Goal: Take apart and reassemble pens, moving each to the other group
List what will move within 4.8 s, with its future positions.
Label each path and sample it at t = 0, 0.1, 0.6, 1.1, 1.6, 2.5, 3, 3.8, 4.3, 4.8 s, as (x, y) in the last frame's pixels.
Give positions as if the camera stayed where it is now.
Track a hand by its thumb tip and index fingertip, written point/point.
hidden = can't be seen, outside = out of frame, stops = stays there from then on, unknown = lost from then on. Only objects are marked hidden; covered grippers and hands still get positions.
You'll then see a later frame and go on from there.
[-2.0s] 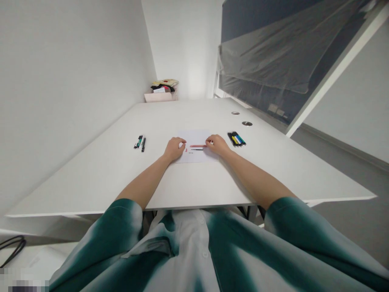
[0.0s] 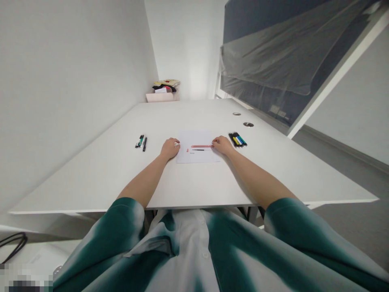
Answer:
left hand: (178, 145)/(179, 144) (180, 145)/(181, 143) (191, 152)/(192, 152) (191, 153)/(193, 154) (190, 151)/(191, 152) stops
right hand: (213, 143)/(212, 143) (213, 143)/(211, 143) (202, 148)/(201, 148) (199, 149)/(197, 150) (201, 148)/(200, 149) (200, 150)/(198, 151) (199, 150)/(195, 150) (200, 150)/(197, 152) stops

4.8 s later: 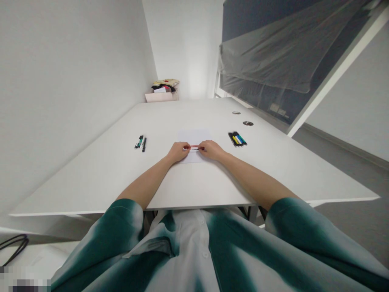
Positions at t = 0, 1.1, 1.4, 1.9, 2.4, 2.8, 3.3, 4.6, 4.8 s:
thin dark pen refill: (196, 148) (195, 148) (195, 148) (194, 148) (186, 144) (185, 145) (183, 144) hidden hidden
small pink pen tip: (188, 148) (189, 148) (189, 148) (189, 148) (180, 145) (179, 145) (178, 144) (186, 146) (187, 147)
left hand: (188, 150)/(191, 149) (191, 150)/(194, 150) (192, 150)/(195, 149) (191, 151)/(193, 151) (182, 146)/(184, 146) (181, 146)/(183, 147) (180, 146)/(181, 147) (187, 148)/(189, 149) (187, 149)/(190, 148)
right hand: (200, 150)/(198, 151) (198, 150)/(196, 151) (197, 150)/(196, 151) (196, 151)/(194, 151) (205, 143)/(202, 143) (201, 147)/(199, 147) (207, 144)/(204, 144) (201, 148)/(197, 147) (201, 148)/(197, 147)

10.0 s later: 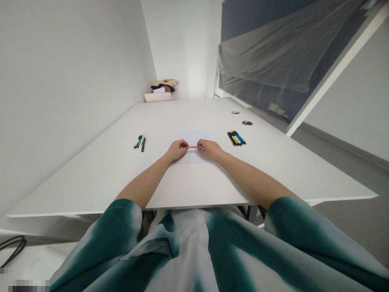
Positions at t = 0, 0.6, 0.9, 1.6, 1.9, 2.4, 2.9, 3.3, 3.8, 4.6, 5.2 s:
pink pen barrel: (196, 147) (195, 146) (195, 146) (195, 145) (194, 142) (197, 139) (200, 139) (202, 139) (214, 136) (207, 139) (210, 137)
right hand: (199, 149)/(197, 147) (198, 148)/(196, 147) (198, 148)/(196, 148) (197, 147)/(197, 146) (202, 143)/(203, 143) (210, 124)/(199, 133) (212, 124)/(201, 135) (202, 131)/(198, 138) (206, 141)/(204, 144) (200, 143)/(199, 146) (201, 140)/(199, 143)

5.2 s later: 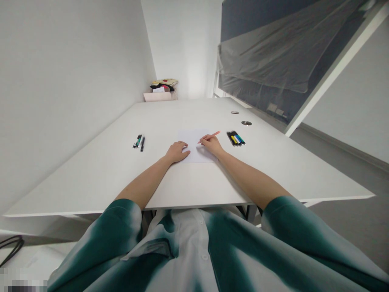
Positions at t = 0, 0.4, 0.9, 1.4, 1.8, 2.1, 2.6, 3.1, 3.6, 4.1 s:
pink pen barrel: (209, 137) (204, 141) (197, 139) (198, 139) (195, 142) (190, 147) (209, 140) (226, 135) stops
left hand: (189, 151)/(187, 147) (191, 148)/(192, 149) (187, 147)/(188, 148) (188, 146)/(189, 147) (185, 145)/(186, 146) (183, 145)/(185, 145) (184, 148)/(182, 134) (184, 148)/(183, 135) (184, 149)/(184, 144) (184, 149)/(183, 146)
right hand: (200, 140)/(199, 143) (192, 144)/(193, 145) (209, 128)/(199, 135) (210, 127)/(201, 136) (200, 139)/(199, 141) (196, 153)/(192, 150) (209, 143)/(208, 139) (225, 136)/(225, 139) (227, 135)/(226, 139) (227, 134)/(229, 136)

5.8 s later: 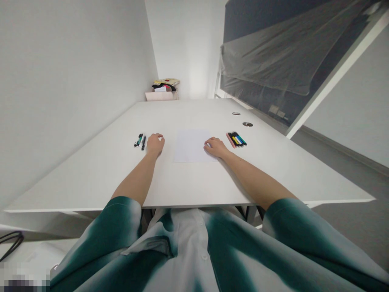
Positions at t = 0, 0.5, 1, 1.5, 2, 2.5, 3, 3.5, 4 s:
black pen: (143, 143) (156, 142) (167, 142) (170, 138) (194, 140) stops
left hand: (162, 138)/(162, 137) (151, 144)/(151, 140) (163, 144)/(164, 141) (168, 141)/(170, 135) (186, 148)/(190, 136) (188, 153)/(191, 138) (183, 143)/(184, 137) (183, 142)/(181, 142) (182, 143)/(181, 141)
right hand: (205, 147)/(204, 144) (205, 147)/(204, 144) (205, 147)/(204, 145) (205, 146)/(204, 144) (200, 143)/(198, 143) (200, 141)/(200, 139) (204, 139)/(205, 139) stops

